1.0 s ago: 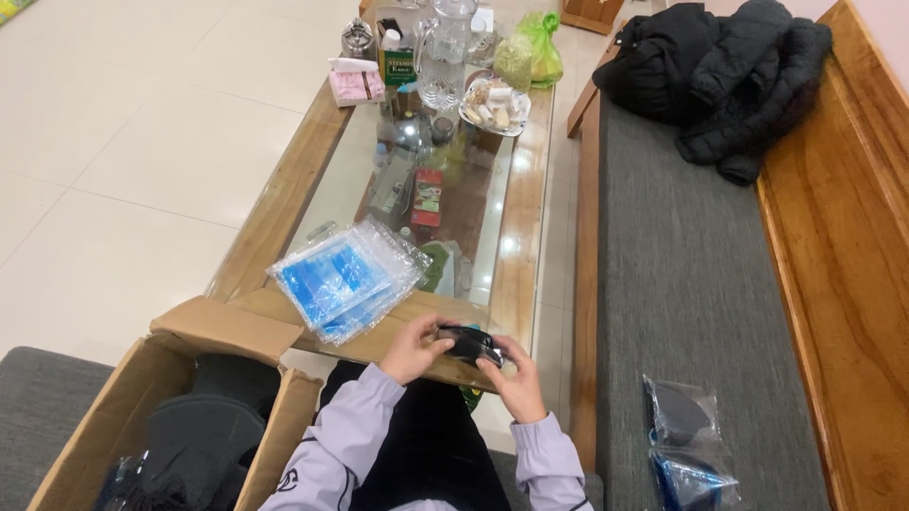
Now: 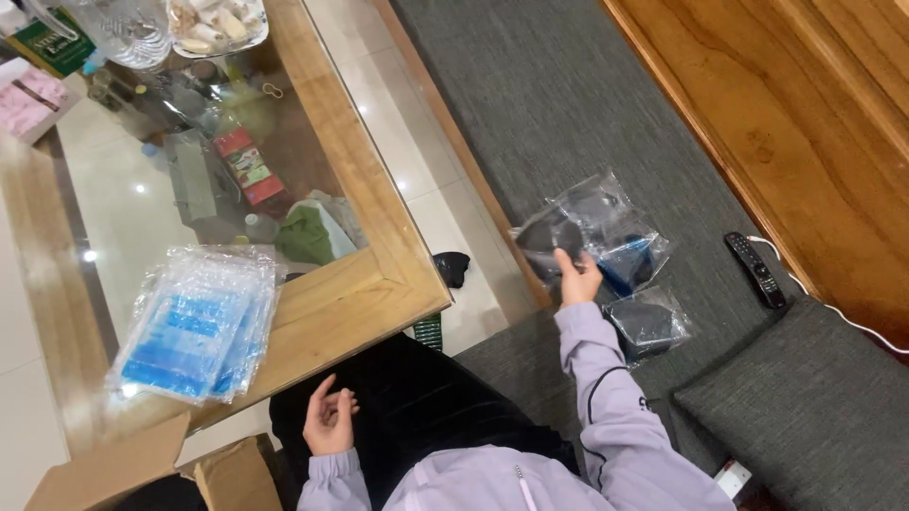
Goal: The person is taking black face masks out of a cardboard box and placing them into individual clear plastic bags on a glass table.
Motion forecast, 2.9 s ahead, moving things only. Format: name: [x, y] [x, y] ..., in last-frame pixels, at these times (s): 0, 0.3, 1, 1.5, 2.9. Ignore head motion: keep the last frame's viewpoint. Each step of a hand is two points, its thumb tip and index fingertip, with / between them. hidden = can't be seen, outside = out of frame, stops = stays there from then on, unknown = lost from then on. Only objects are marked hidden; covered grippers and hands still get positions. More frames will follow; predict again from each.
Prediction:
black face mask in clear plastic bag: [548, 240] [572, 230] [591, 226] [543, 273] hidden
left hand: [345, 391]/[334, 375] [343, 392]/[332, 379] [337, 394]/[327, 380] [261, 498]/[256, 479] outside
right hand: [559, 249]/[569, 245] [578, 238]/[596, 236] [616, 225]/[653, 220] [345, 416]/[333, 403] [358, 407]/[351, 406]

